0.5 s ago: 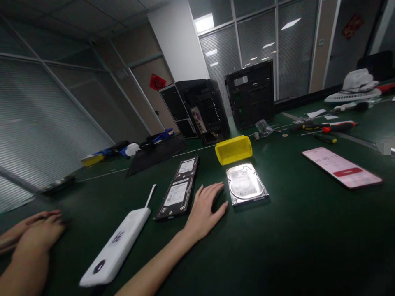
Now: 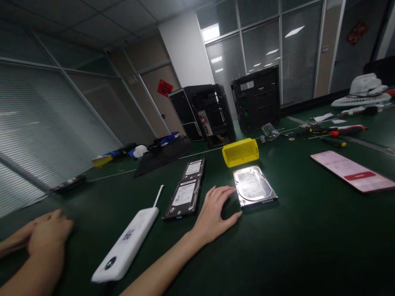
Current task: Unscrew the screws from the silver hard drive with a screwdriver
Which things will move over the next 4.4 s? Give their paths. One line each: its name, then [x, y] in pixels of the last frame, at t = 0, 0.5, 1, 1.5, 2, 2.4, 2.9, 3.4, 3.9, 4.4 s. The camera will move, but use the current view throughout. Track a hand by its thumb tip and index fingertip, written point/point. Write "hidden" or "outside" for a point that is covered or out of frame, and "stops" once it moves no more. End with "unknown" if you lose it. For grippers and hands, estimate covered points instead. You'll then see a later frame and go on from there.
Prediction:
orange and black screwdriver: hidden hidden [238, 161] [232, 170] [231, 174] [236, 169] [232, 174] stops
left hand: [239, 214]/[238, 191] [241, 205]/[238, 191] stops

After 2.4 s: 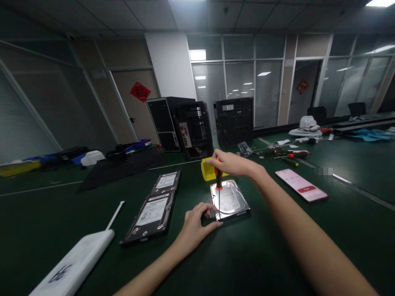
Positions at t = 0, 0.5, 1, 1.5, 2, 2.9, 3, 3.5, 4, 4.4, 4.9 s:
right hand: [209, 162]/[214, 164] [204, 177]/[204, 179] [205, 174]/[200, 175] [207, 176]/[201, 172] [207, 177]/[198, 171] [204, 178]/[198, 175] [203, 178]/[201, 177] [207, 177]/[201, 176] [210, 177]/[201, 169] [208, 180]/[198, 173] [207, 180]/[199, 176]

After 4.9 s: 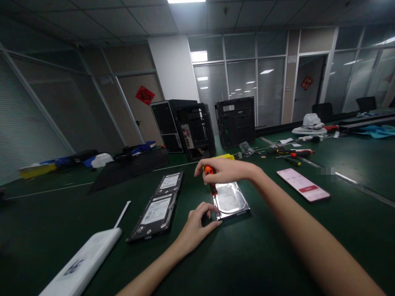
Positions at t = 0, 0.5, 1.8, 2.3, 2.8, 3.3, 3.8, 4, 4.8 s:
orange and black screwdriver: [214, 190] [214, 189] [214, 183] [238, 194] [245, 209] [245, 203] [245, 208] [247, 210] [218, 193]
left hand: [221, 222]/[219, 213] [221, 222]/[219, 213] [221, 221]/[219, 213] [222, 222]/[218, 213] [222, 223]/[217, 222] [223, 224]/[217, 223] [223, 224]/[218, 224] [223, 224]/[218, 223] [222, 223]/[219, 211]
right hand: [205, 181]/[198, 177] [202, 180]/[202, 180] [207, 169]/[199, 164] [217, 196]/[216, 194] [221, 216]/[223, 207] [223, 212]/[220, 210] [222, 213]/[221, 211] [225, 216]/[222, 212] [210, 179]/[207, 178]

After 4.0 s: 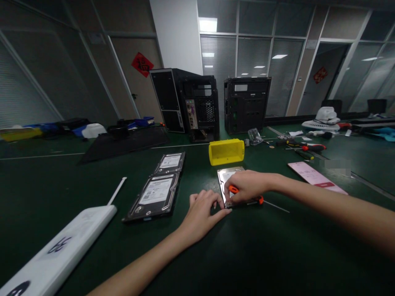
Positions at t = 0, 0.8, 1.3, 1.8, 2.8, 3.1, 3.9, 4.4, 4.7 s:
orange and black screwdriver: [259, 200] [234, 178] [233, 175] [232, 176] [227, 178] [229, 177] stops
left hand: [230, 212]/[224, 210] [229, 210]/[225, 197] [231, 207]/[228, 201] [231, 207]/[229, 201] [231, 208]/[229, 201] stops
right hand: [233, 203]/[229, 199] [227, 161]/[220, 160] [228, 156]/[223, 153] [232, 160]/[226, 163] [220, 168]/[202, 165] [223, 168]/[211, 171] [223, 165]/[209, 161] [226, 169]/[211, 161] [221, 166]/[223, 164]

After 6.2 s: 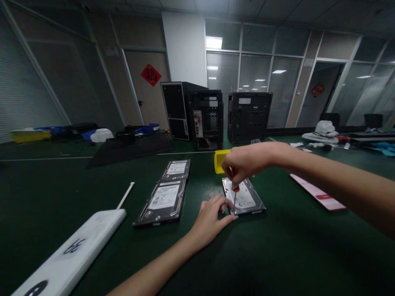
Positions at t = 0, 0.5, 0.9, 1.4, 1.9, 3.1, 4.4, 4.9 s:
orange and black screwdriver: [236, 187] [236, 187] [234, 183] [282, 177] [296, 216] [308, 233] hidden hidden
left hand: [236, 218]/[234, 209] [237, 218]/[234, 210] [237, 218]/[235, 210] [236, 216]/[234, 210] [236, 213]/[233, 207] [234, 215]/[230, 209] [235, 222]/[225, 220] [235, 221]/[225, 220]
right hand: [230, 189]/[232, 181] [231, 180]/[229, 174] [232, 178]/[225, 173] [290, 158]/[283, 149] [283, 188]/[277, 191] [279, 202]/[273, 211] [233, 167]/[230, 166] [232, 166]/[231, 168]

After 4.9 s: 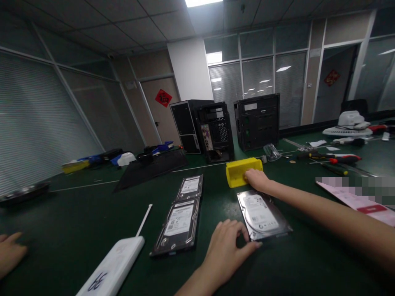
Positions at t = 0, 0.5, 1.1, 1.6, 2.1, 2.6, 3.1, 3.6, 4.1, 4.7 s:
orange and black screwdriver: hidden [271, 182] [295, 205] [336, 244] [338, 244] [342, 249] [319, 220] [316, 227] [309, 224] [311, 221]
right hand: [248, 176]/[248, 178] [246, 180]/[247, 183] [251, 177]/[249, 179] [288, 215]/[280, 209] [294, 227]/[292, 220] [292, 228]/[288, 223] [299, 224]/[294, 223] [298, 230]/[291, 230] [293, 227]/[285, 224] [295, 228]/[286, 222]

